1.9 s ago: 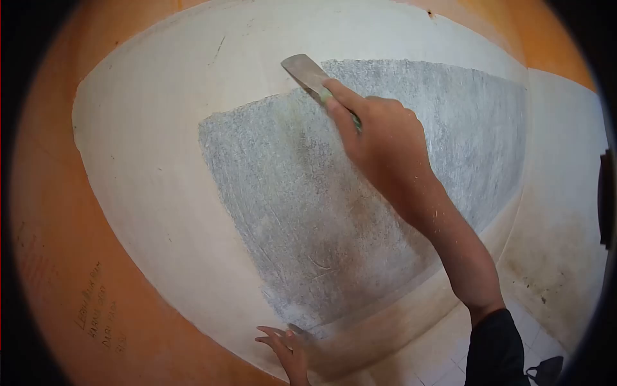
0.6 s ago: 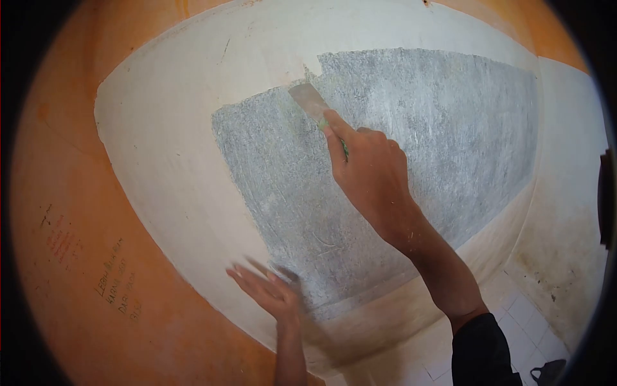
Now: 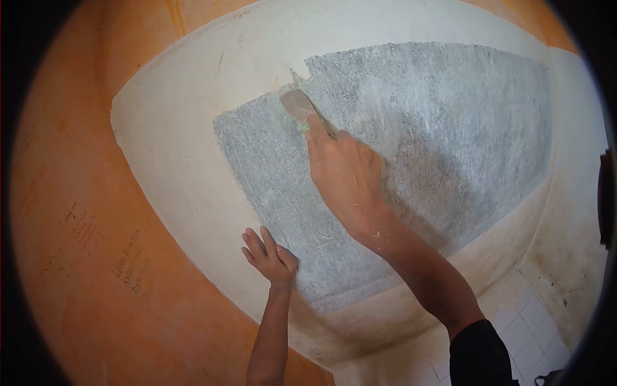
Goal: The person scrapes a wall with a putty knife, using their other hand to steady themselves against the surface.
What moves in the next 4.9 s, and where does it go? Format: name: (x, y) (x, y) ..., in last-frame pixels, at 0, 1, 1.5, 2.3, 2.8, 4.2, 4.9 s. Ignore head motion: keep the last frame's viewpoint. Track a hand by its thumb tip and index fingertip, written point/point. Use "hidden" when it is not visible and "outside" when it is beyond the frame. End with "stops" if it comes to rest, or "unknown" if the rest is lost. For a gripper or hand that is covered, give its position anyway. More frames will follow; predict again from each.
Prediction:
putty knife with green handle: (305, 116) (295, 120) (312, 114) (320, 92) (320, 93) (315, 93) (310, 91)
right hand: (315, 141)/(323, 128) (303, 140)/(306, 126) (321, 133)/(323, 114) (336, 116)/(336, 105) (336, 124)/(335, 110) (319, 116)/(324, 109) (319, 120)/(320, 110)

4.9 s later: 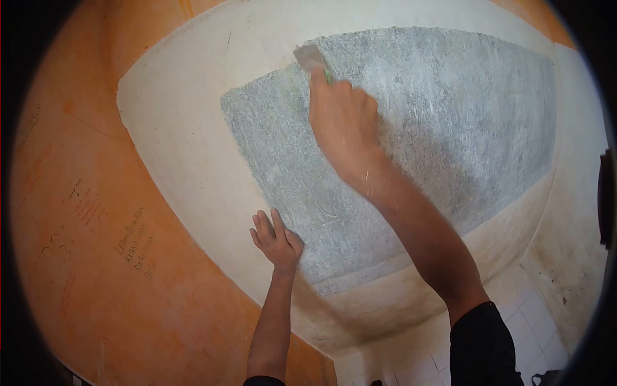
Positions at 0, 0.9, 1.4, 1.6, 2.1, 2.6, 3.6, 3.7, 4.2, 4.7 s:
putty knife with green handle: (317, 68) (322, 80) (368, 64) (371, 61) (319, 84) (307, 99) (292, 81) (293, 83) (294, 72) (306, 89)
right hand: (325, 95)/(326, 85) (328, 103)/(333, 88) (377, 83)/(378, 67) (376, 76)/(378, 62) (321, 112)/(326, 90) (314, 119)/(319, 105) (303, 94)/(307, 84) (303, 95)/(308, 87) (308, 84)/(310, 82) (313, 107)/(316, 94)

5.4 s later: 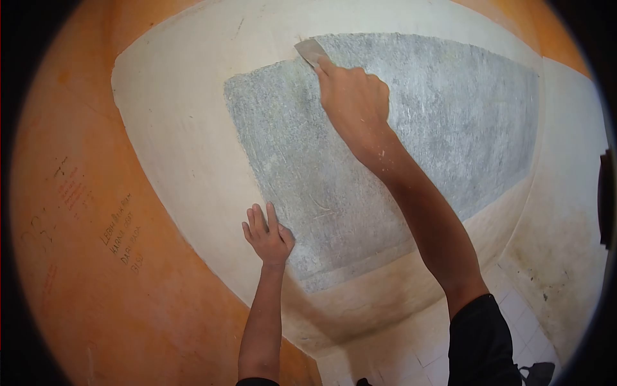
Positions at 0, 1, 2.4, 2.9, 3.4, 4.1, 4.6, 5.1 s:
putty knife with green handle: (317, 60) (309, 123) (295, 90) (295, 96) (286, 83) (290, 65) (300, 86) (312, 72)
left hand: (276, 225)/(266, 204) (278, 229)/(263, 207) (303, 105)/(281, 99) (302, 102)/(281, 97) (293, 96)/(272, 96) (297, 74)/(276, 74) (302, 99)/(287, 93) (314, 82)/(301, 75)
right hand: (328, 85)/(331, 86) (313, 152)/(314, 125) unknown

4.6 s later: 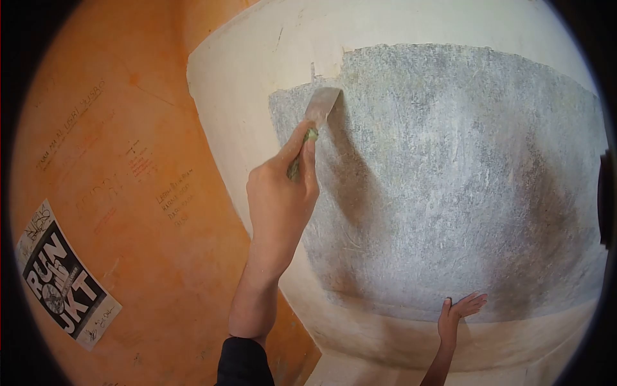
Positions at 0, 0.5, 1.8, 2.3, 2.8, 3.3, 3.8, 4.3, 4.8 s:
putty knife with green handle: (314, 122) (322, 108) (306, 102) (305, 106) (303, 101) (310, 109) (317, 119) (320, 116) (329, 117)
left hand: (307, 141)/(301, 127) (314, 124)/(312, 109) (305, 125)/(306, 111) (302, 132)/(302, 119) (303, 117)/(301, 108) (307, 121)/(306, 110) (316, 138)/(315, 125) (317, 137)/(317, 126) (327, 137)/(324, 126)

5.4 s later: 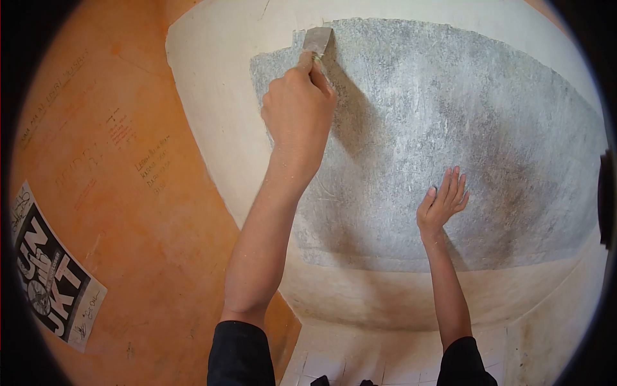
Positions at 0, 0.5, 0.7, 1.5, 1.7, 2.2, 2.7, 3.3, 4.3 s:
putty knife with green handle: (314, 50) (320, 46) (314, 49) (299, 55) (298, 53) (306, 50) (297, 54) (290, 53) (301, 39)
left hand: (316, 70)/(311, 65) (323, 67)/(317, 62) (317, 64)/(312, 59) (297, 72)/(292, 67) (298, 71)/(294, 66) (306, 71)/(302, 62) (295, 69)/(293, 65) (289, 69)/(286, 63) (300, 62)/(298, 52)

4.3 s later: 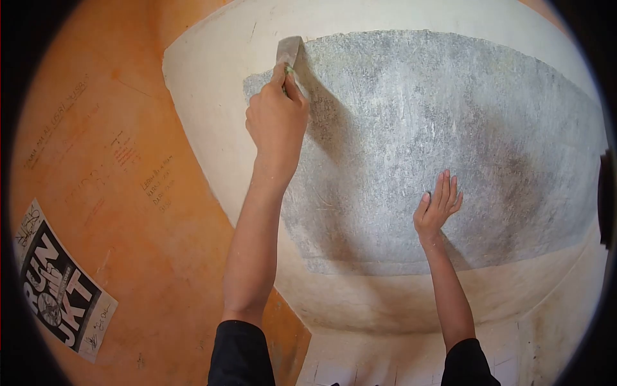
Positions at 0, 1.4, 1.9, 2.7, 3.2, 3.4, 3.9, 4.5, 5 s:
putty knife with green handle: (286, 61) (334, 64) (347, 59) (346, 55) (345, 226) (339, 229) (303, 132) (263, 106) (252, 100)
left hand: (287, 83)/(285, 73) (341, 94)/(332, 73) (356, 86)/(347, 67) (356, 80)/(339, 60) (335, 240)/(342, 229) (322, 245)/(329, 229) (279, 244)/(261, 238) (281, 247)/(259, 240) (276, 249)/(259, 238)

